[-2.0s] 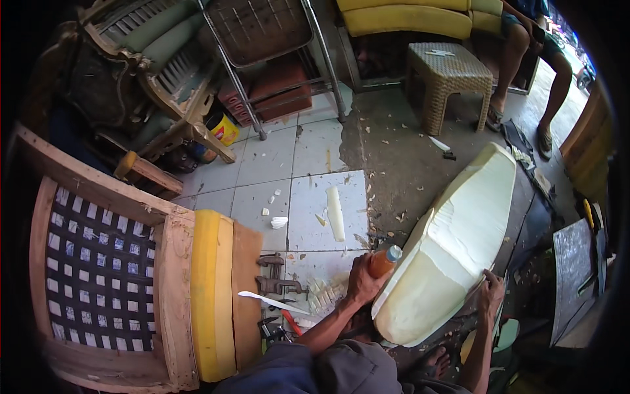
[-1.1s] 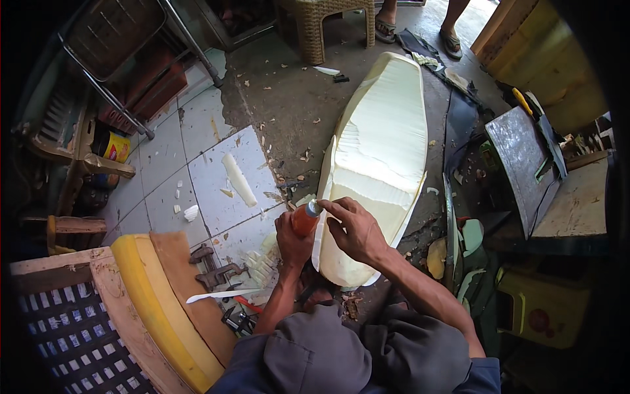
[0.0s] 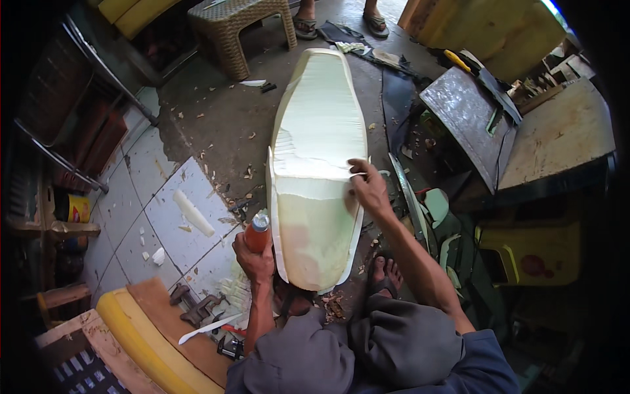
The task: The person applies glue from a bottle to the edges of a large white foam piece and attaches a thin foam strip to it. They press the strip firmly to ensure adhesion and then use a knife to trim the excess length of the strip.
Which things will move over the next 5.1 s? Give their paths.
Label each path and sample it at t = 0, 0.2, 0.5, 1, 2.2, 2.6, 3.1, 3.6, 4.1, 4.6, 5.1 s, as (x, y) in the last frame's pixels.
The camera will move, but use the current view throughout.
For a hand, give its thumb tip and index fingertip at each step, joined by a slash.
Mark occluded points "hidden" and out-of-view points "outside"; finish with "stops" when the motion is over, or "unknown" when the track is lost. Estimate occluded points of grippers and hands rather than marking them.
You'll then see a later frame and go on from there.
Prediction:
right hand: (353, 179)/(348, 166) (372, 167)/(369, 156) (375, 170)/(370, 161) (374, 175)/(365, 167) (287, 234)/(276, 214) (284, 235)/(271, 214) (306, 233)/(289, 225) (372, 170)/(372, 159) (372, 171)/(365, 166) (371, 173)/(366, 169) (377, 178)/(372, 164)

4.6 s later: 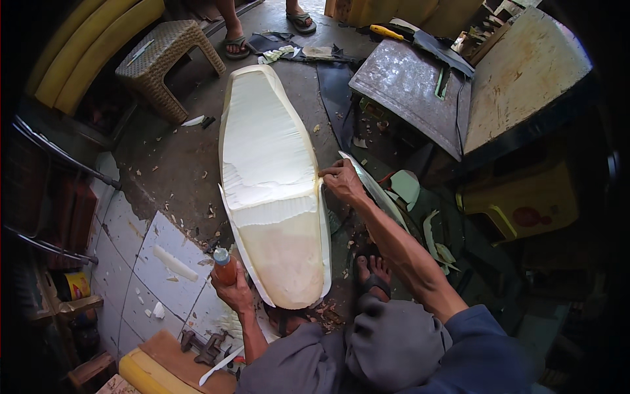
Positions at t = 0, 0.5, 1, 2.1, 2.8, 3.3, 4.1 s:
right hand: (327, 177)/(322, 174) (334, 180)/(326, 167) (326, 184)/(317, 166) (321, 175)/(319, 155) (328, 184)/(320, 178) (335, 178)/(323, 170) (298, 229)/(280, 219)

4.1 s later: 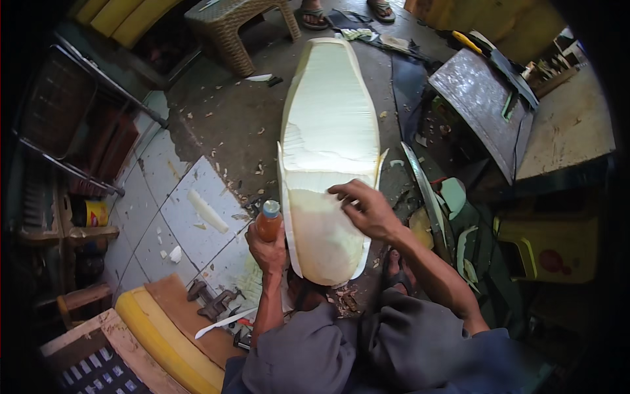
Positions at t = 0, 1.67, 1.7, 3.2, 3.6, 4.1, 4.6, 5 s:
plastic bottle of amber glue: (268, 223) (258, 170) (258, 170) (258, 169) (258, 170) (254, 174) (251, 194) (264, 193)
left hand: (281, 224)/(262, 222) (264, 175)/(272, 159) (264, 175)/(272, 159) (266, 172)/(274, 161) (266, 174)/(273, 161) (261, 178)/(268, 163) (255, 195)/(255, 182) (269, 195)/(263, 183)
right hand: (349, 205)/(333, 191) (287, 133)/(283, 140) (284, 136)/(282, 143) (311, 156)/(299, 155) (299, 152)/(290, 151) (305, 148)/(293, 135) (399, 148)/(393, 140) (391, 160)/(385, 150)

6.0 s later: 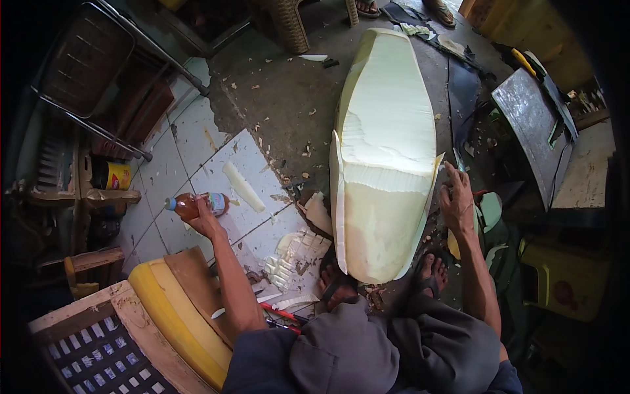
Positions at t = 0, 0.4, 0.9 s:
left hand: (199, 194)/(185, 199) (205, 192)/(188, 197) (241, 216)/(224, 220)
right hand: (447, 189)/(446, 163) (444, 185)/(448, 157) (435, 200)/(451, 179)

